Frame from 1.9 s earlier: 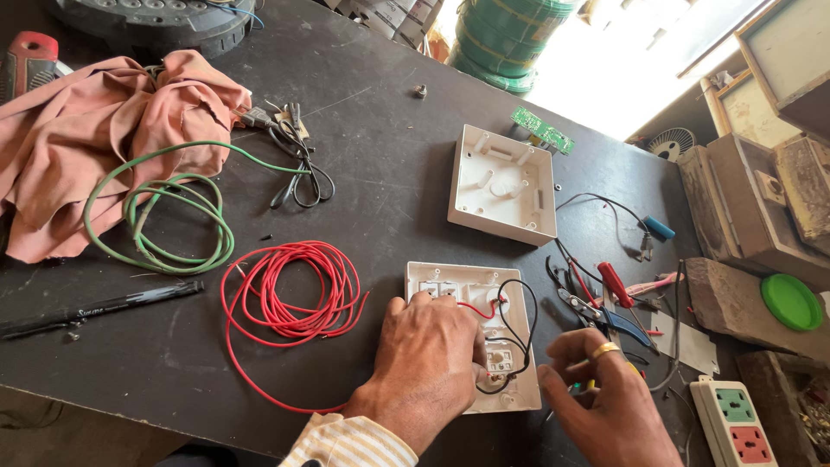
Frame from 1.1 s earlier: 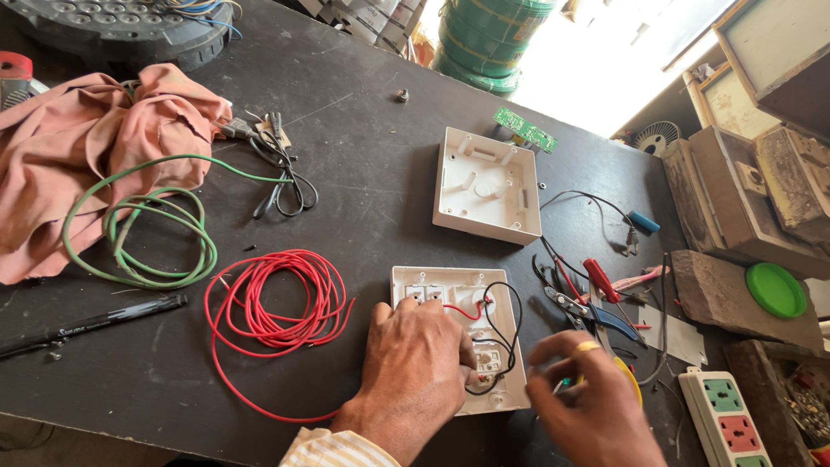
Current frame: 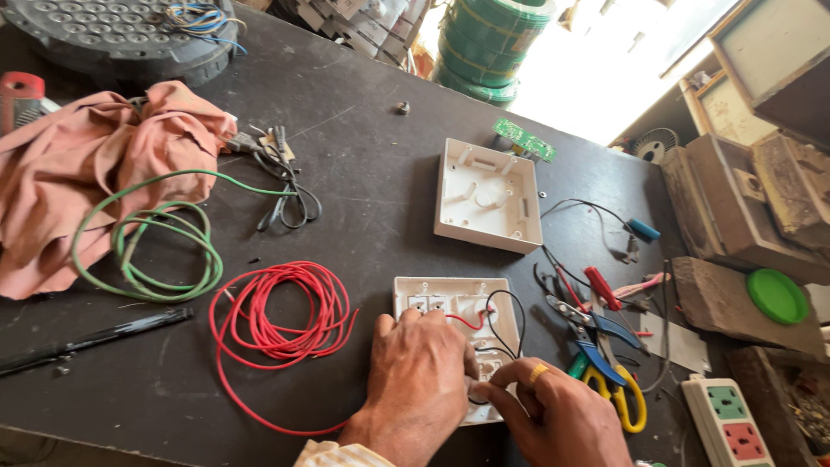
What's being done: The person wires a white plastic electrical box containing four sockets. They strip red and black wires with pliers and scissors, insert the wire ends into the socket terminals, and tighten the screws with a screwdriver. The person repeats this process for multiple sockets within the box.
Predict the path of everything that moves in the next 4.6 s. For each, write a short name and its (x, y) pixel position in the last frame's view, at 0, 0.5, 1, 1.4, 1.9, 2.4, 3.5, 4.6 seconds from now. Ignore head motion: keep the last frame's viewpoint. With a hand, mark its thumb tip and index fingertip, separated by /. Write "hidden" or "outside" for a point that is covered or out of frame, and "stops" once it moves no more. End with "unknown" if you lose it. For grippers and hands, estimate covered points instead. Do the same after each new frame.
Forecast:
white socket plate: (475, 337) (475, 340) (475, 341) (476, 340) (477, 344) (475, 358) (506, 348) (512, 361)
short black wire: (521, 337) (521, 339) (522, 339) (522, 339) (521, 341) (521, 351) (509, 350) (504, 339)
left hand: (471, 380)/(468, 377) (470, 387)/(471, 379) (472, 386)/(472, 380) (470, 386)/(469, 384) (475, 390)/(470, 381) (446, 321)/(441, 303) (476, 375)/(491, 364) (469, 307)/(467, 285)
right hand: (481, 396)/(504, 388) (480, 399)/(496, 387) (484, 401)/(495, 385) (484, 397)/(493, 386) (486, 400)/(500, 398) (592, 349)/(597, 338) (543, 352)/(532, 352) (509, 377)/(509, 353)

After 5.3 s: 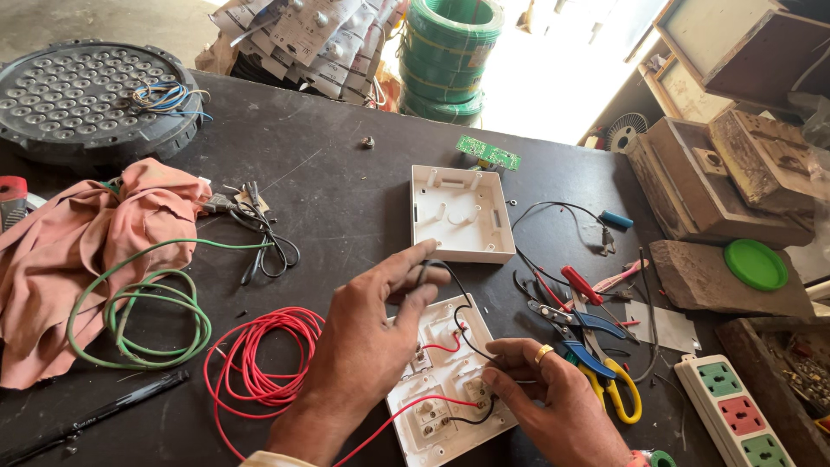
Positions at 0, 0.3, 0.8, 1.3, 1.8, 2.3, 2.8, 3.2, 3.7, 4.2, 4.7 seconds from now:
short black wire: (467, 306) (477, 309) (483, 356) (475, 357) (475, 355) (474, 353) (473, 330) (474, 322) (471, 321) (466, 328) (472, 313)
left hand: (431, 290)/(431, 242) (435, 296)/(442, 252) (487, 372)/(493, 273) (403, 318)/(409, 271) (440, 341)/(467, 299) (434, 329)/(430, 314) (423, 340)/(417, 328) (430, 337)/(408, 334) (408, 314)/(406, 310) (414, 300)/(398, 312) (421, 326)/(394, 326)
right hand: (487, 373)/(490, 348) (494, 364)/(502, 331) (502, 359)/(502, 314) (516, 360)/(504, 338) (513, 361)/(501, 338) (507, 367)/(499, 331) (509, 346)/(493, 339) (518, 342)/(508, 325) (516, 344)/(507, 323) (504, 354)/(494, 332) (509, 349)/(502, 334)

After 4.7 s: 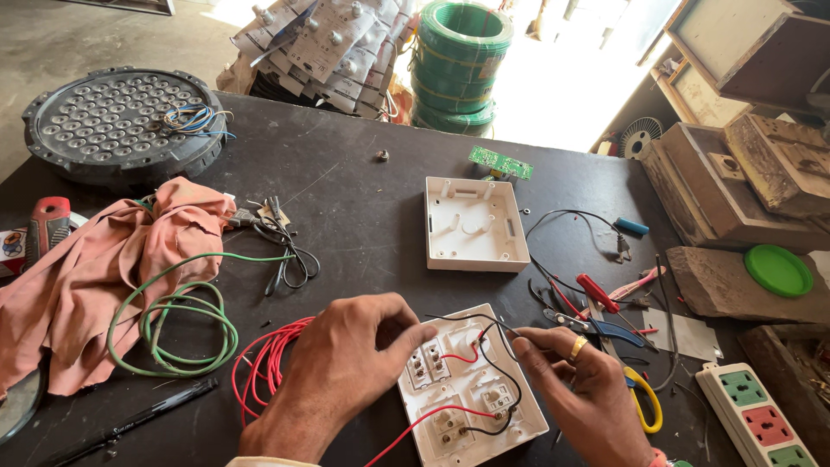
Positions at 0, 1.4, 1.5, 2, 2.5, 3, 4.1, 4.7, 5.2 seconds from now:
short black wire: (485, 318) (495, 295) (501, 294) (516, 311) (513, 346) (514, 350) (495, 325) (492, 364) (496, 316)
blue-handled wire stripper pliers: (594, 330) (630, 317) (607, 327) (553, 335) (547, 331) (541, 325) (580, 325) (605, 337) (605, 337)
left hand: (436, 331)/(410, 331) (479, 310)/(489, 308) (487, 309)/(498, 302) (498, 331)/(509, 310) (506, 323)/(508, 319) (513, 321)/(516, 310) (437, 265)/(445, 268) (468, 292)/(470, 283) (477, 403)/(464, 389)
right hand: (522, 353)/(515, 339) (622, 317)/(619, 294) (598, 322)/(586, 303) (527, 340)/(528, 291) (526, 336)/(530, 322) (524, 333)/(532, 329) (554, 333)/(583, 328) (513, 349)/(510, 324) (530, 333)/(514, 327)

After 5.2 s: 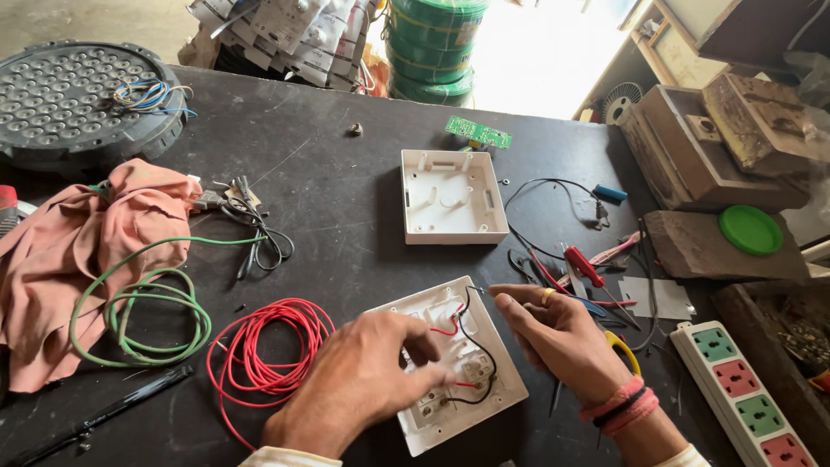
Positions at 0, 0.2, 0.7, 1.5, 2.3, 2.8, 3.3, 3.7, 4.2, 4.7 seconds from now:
white socket plate: (451, 361) (451, 361) (443, 358) (450, 342) (440, 344) stops
short black wire: (471, 291) (463, 288) (501, 294) stops
coiled red wire: (270, 348) (269, 348) (270, 349) (265, 352) (263, 348) (262, 347) (261, 347) (260, 347) (263, 347) (253, 351)
blue-handled wire stripper pliers: (586, 309) (586, 309) (586, 309) (547, 314) (568, 297) (592, 304) (567, 338) (558, 344) (572, 338) (452, 417)
left hand: (451, 378)/(438, 365) (429, 388)/(434, 374) (423, 404)/(433, 379) (418, 380)/(416, 337) (417, 378)/(416, 355) (405, 381)/(408, 364) (407, 379)/(408, 358) (411, 385)/(413, 357) (407, 380)/(408, 363) (410, 357)/(410, 336)
right hand: (505, 305)/(490, 301) (500, 309)/(484, 309) (488, 351)/(472, 349) (540, 341)/(558, 280) (574, 291)/(542, 292) (563, 312)/(555, 298) (546, 335)/(539, 331) (536, 343)/(562, 332) (543, 338)/(546, 329) (472, 465)/(447, 440)

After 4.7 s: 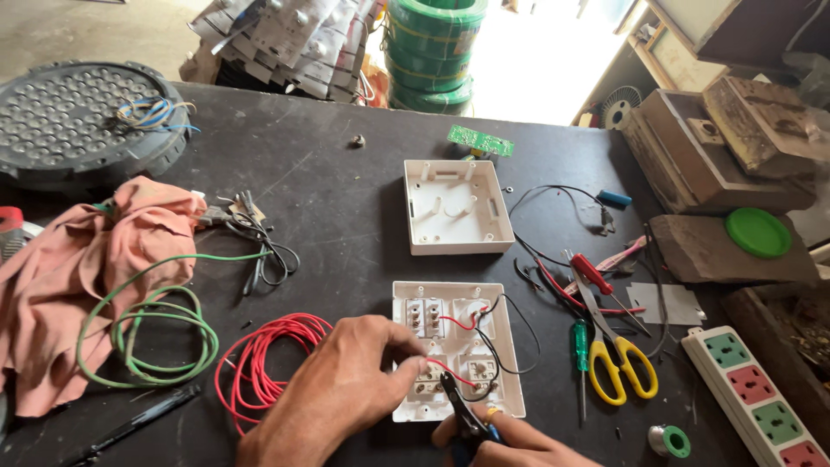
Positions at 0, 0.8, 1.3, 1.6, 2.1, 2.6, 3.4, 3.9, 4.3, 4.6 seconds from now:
coiled red wire: (268, 359) (263, 355) (266, 355) (263, 358) (259, 361) (262, 358) (256, 362) stops
blue-handled wire stripper pliers: (467, 420) (452, 423) (466, 415) (466, 412) (480, 405) (431, 395) (412, 377) (409, 369) stops
left hand: (422, 362)/(421, 341) (406, 314)/(393, 303) (392, 324)/(387, 322) (390, 325)/(386, 317) (390, 329)/(385, 320) (392, 332)/(383, 327) (400, 341)/(390, 338) (398, 341)/(392, 331) stops
right hand: outside/(461, 444) (458, 438)/(453, 398) (461, 437)/(465, 403) (477, 438)/(467, 398) (484, 430)/(469, 396) (443, 416)/(410, 413) (433, 411)/(393, 397) (432, 401)/(397, 394) (424, 376)/(388, 382) (424, 373)/(391, 387)

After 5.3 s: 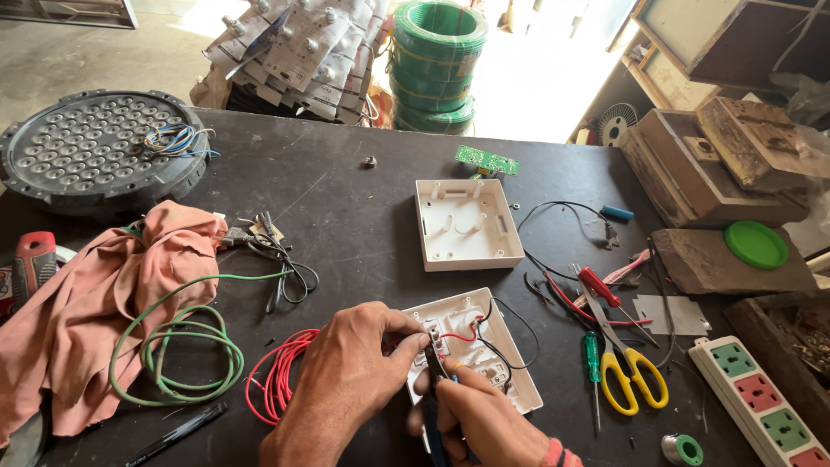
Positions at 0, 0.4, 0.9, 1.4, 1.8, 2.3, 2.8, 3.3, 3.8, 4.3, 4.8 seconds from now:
coiled red wire: (278, 374) (280, 371) (277, 370) (279, 368) (282, 366) (278, 364) (274, 367) (278, 368) (286, 362) stops
blue-handled wire stripper pliers: (436, 376) (441, 372) (435, 373) (433, 374) (433, 373) (431, 374) (429, 381) (424, 390) (583, 365) (553, 374) (553, 374)
left hand: (420, 341)/(420, 327) (430, 332)/(422, 324) (431, 337)/(421, 335) (424, 332)/(423, 320) (435, 336)/(427, 327) (421, 348)/(417, 341) (421, 346)/(417, 334) (415, 334)/(416, 326) (420, 338)/(398, 339) (426, 332)/(414, 336) (420, 332)/(412, 328)
right hand: (446, 391)/(427, 382) (431, 390)/(429, 370) (430, 386)/(427, 411) (440, 391)/(432, 385) (437, 378)/(421, 371) (445, 374)/(417, 368) (434, 378)/(417, 385) (433, 405)/(407, 395) (572, 385)/(581, 363) (620, 358)/(635, 337) (626, 381)/(643, 341)

